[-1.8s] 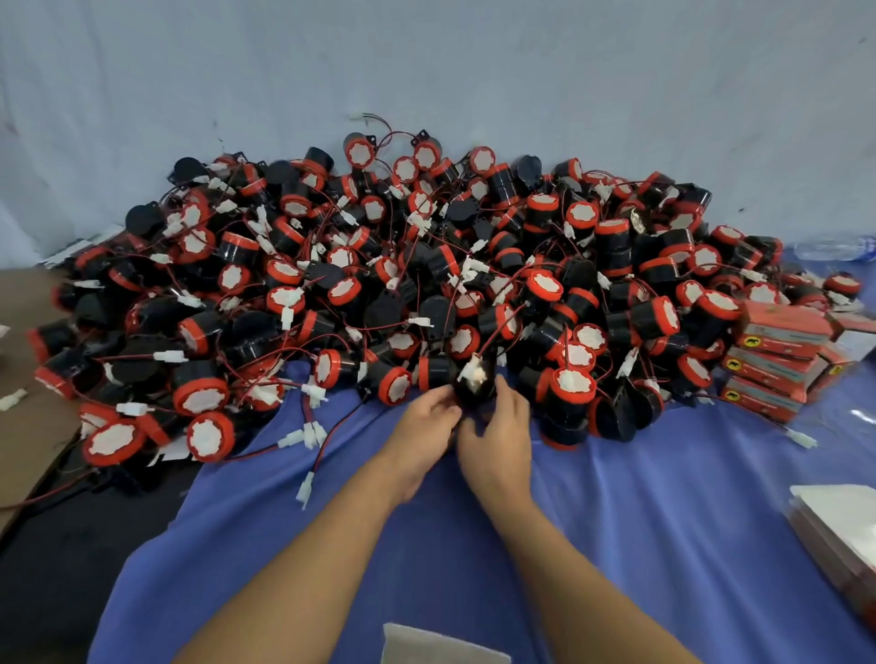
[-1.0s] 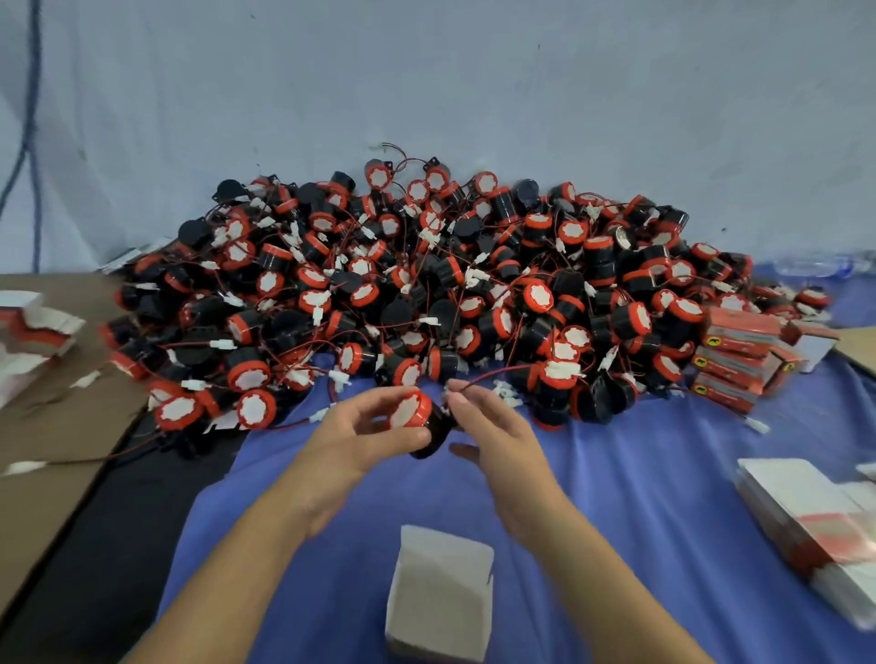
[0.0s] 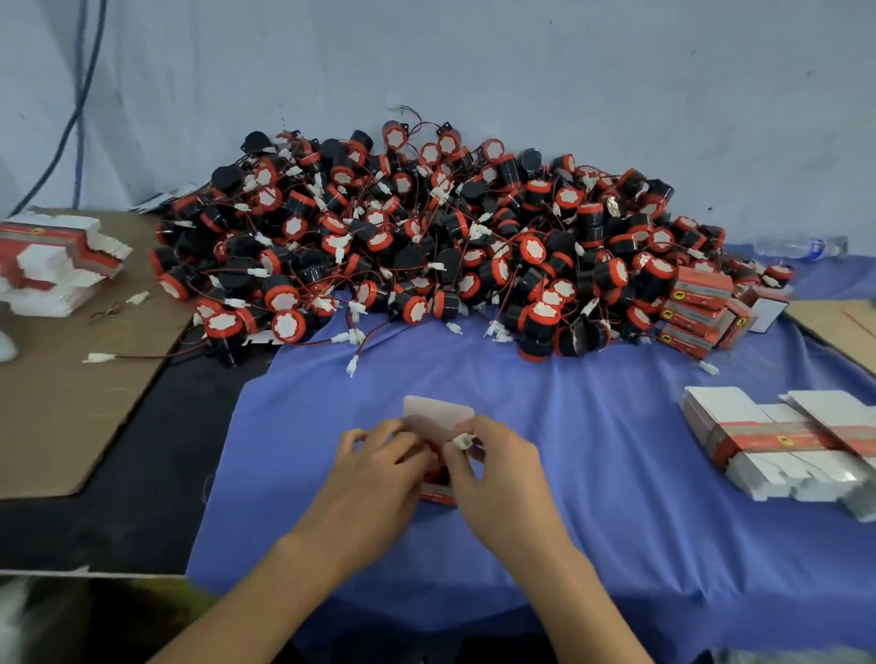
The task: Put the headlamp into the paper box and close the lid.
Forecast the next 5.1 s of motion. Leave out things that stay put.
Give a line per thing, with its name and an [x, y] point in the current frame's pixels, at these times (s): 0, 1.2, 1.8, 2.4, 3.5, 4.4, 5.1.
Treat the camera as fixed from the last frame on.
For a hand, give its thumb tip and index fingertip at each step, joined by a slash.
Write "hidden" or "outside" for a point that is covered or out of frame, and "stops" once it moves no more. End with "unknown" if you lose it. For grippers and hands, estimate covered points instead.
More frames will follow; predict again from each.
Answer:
left hand: [415, 479]/[435, 473] [420, 515]/[433, 478] [409, 507]/[421, 490] [424, 519]/[420, 453] [419, 484]/[433, 442] [424, 470]/[427, 426] [419, 472]/[430, 433]
right hand: [454, 442]/[450, 450] [430, 453]/[410, 448] [422, 457]/[416, 456] [432, 468]/[426, 473] [459, 473]/[460, 447] [445, 481]/[461, 424] [458, 473]/[453, 436]

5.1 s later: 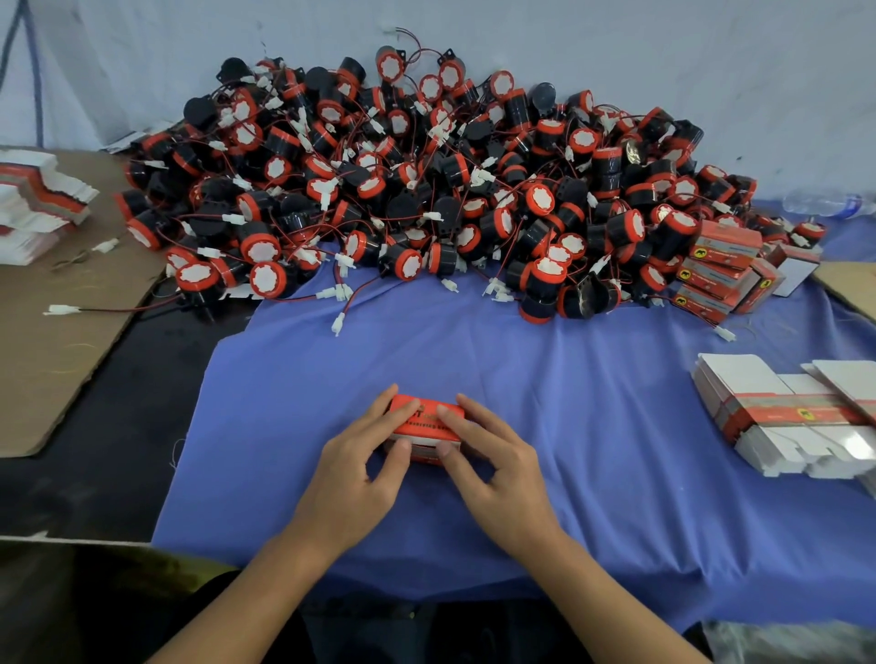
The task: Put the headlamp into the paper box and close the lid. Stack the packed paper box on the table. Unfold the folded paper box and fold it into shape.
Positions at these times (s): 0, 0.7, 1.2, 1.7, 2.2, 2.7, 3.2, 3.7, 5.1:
red paper box: [424, 427] [421, 426] [478, 398] [703, 275] [698, 295] [699, 304] stops
left hand: [404, 441]/[417, 398] [372, 495]/[389, 423] [464, 435]/[463, 373] [680, 295]/[690, 253] [664, 326]/[679, 284] [734, 345]/[739, 323] [760, 405]/[745, 354] [737, 397]/[730, 372] unknown
right hand: [447, 442]/[442, 403] [451, 492]/[442, 425] [476, 436]/[515, 370] [696, 298]/[728, 267] [691, 318]/[704, 290] [800, 392]/[773, 348] [797, 435]/[784, 400] [788, 473]/[771, 386] unknown

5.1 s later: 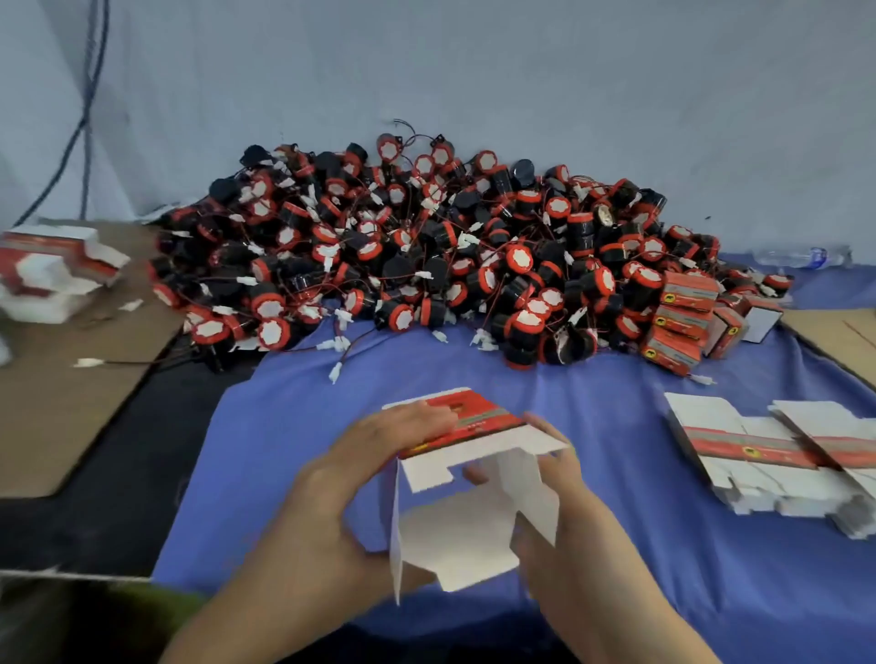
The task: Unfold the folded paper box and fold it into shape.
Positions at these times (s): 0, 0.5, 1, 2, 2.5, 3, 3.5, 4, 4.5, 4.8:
red paper box: hidden [398, 559] [394, 563] [365, 537] [381, 534] [390, 526] [404, 519] [420, 522] [427, 428] [429, 470]

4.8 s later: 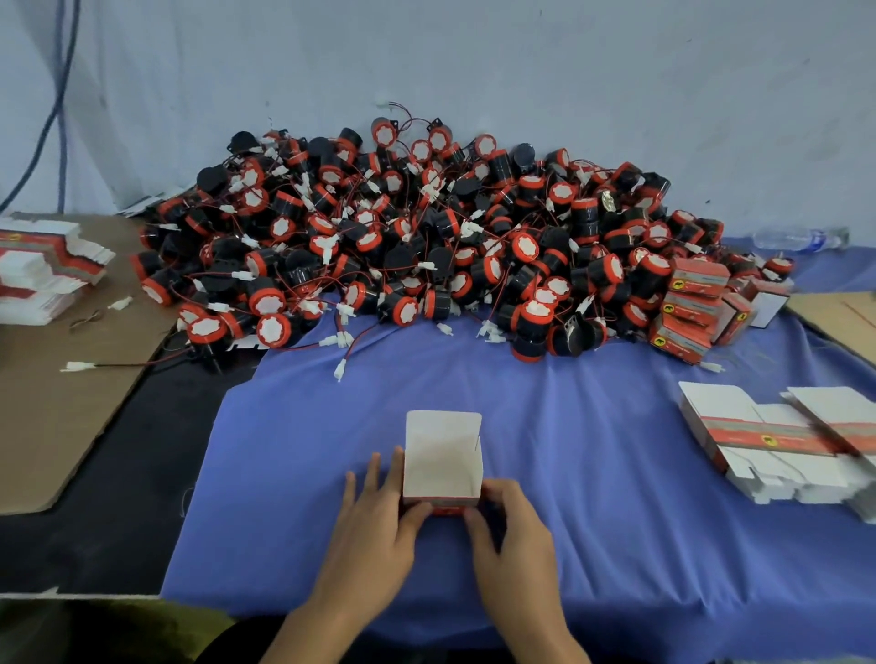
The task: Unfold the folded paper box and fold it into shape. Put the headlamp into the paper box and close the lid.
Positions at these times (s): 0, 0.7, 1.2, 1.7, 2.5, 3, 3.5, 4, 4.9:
red paper box: [442, 468] [435, 479] [435, 479] [435, 479] [442, 466] [431, 451] [433, 452] [439, 455] [444, 466]
red and black headlamp: [534, 319] [534, 305] [507, 289] [452, 294] [434, 471] [412, 466] hidden hidden [444, 471]
left hand: [425, 490]/[400, 439] [504, 336]/[505, 307] [525, 311]/[505, 286] [473, 330]/[443, 281] [439, 491]/[432, 471] [447, 521]/[457, 476] [423, 511]/[436, 462] [423, 511]/[436, 473] [425, 521]/[445, 470]
right hand: [469, 513]/[463, 489] [530, 351]/[543, 307] [516, 343]/[519, 299] [530, 296]/[526, 297] [471, 440]/[486, 459] [423, 446]/[447, 443] [403, 447]/[410, 456] [412, 463]/[415, 480] [466, 460]/[476, 441]

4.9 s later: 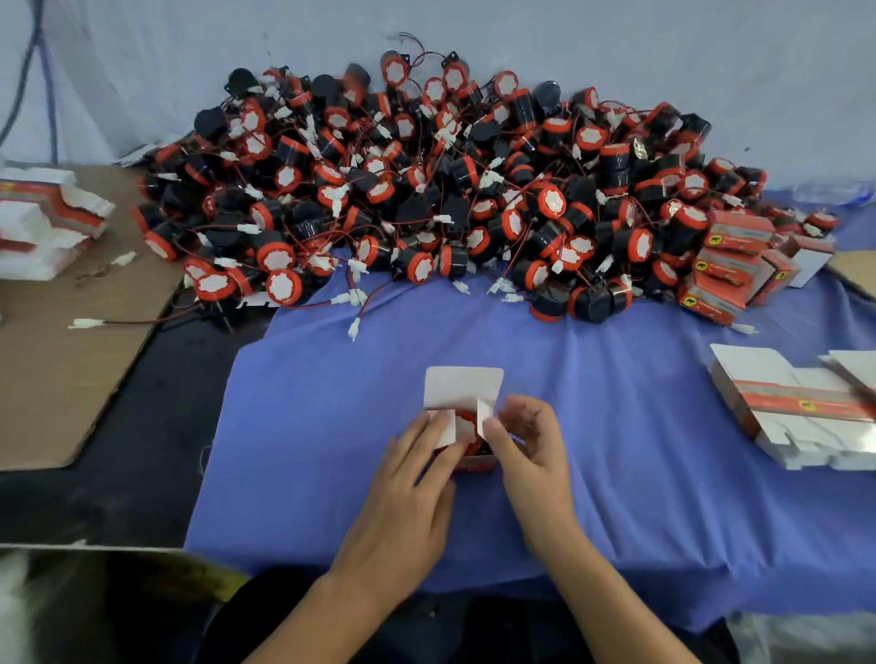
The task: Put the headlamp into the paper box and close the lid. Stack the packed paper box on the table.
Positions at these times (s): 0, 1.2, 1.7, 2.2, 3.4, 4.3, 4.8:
red paper box: [461, 427] [450, 438] [451, 436] [522, 383] [736, 269] stops
red paper box: [795, 403] [795, 403] [795, 403] [795, 403] [795, 403] [786, 362] [635, 351]
left hand: [446, 482]/[466, 432] [426, 451]/[435, 424] [382, 525]/[420, 448] [518, 428]/[516, 356] [733, 282]/[757, 243] [751, 349]/[738, 340] [634, 364]/[610, 310]
right hand: [488, 422]/[499, 404] [478, 446]/[468, 410] [504, 493]/[474, 425] [556, 439]/[566, 364] [812, 302]/[802, 255] [789, 378]/[795, 347] [643, 333]/[621, 336]

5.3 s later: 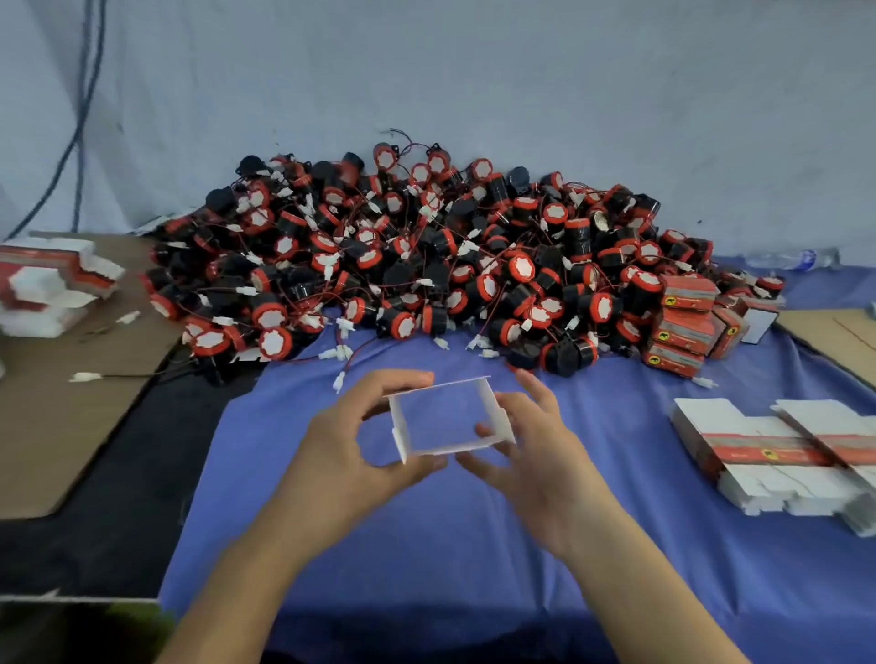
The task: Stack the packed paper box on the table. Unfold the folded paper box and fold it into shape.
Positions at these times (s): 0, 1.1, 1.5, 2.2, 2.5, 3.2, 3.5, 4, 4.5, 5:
red paper box: [449, 418] [386, 453] [391, 440] [408, 407] [403, 409] [406, 415] [415, 426] [409, 410] [411, 431] [404, 442]
left hand: [448, 455]/[430, 379] [358, 452]/[364, 410] [374, 427]/[374, 391] [399, 406]/[399, 369] [393, 409]/[391, 359] [385, 401]/[391, 368] [359, 399]/[379, 377] [393, 406]/[398, 386] [402, 456]/[387, 421] [353, 379]/[363, 373]
right hand: [486, 394]/[478, 380] [417, 414]/[397, 413] [413, 420]/[411, 400] [419, 411]/[425, 377] [410, 412]/[415, 390] [408, 414]/[451, 368] [408, 423]/[450, 378] [389, 452]/[432, 349] [429, 471]/[439, 416] [472, 420]/[458, 385]

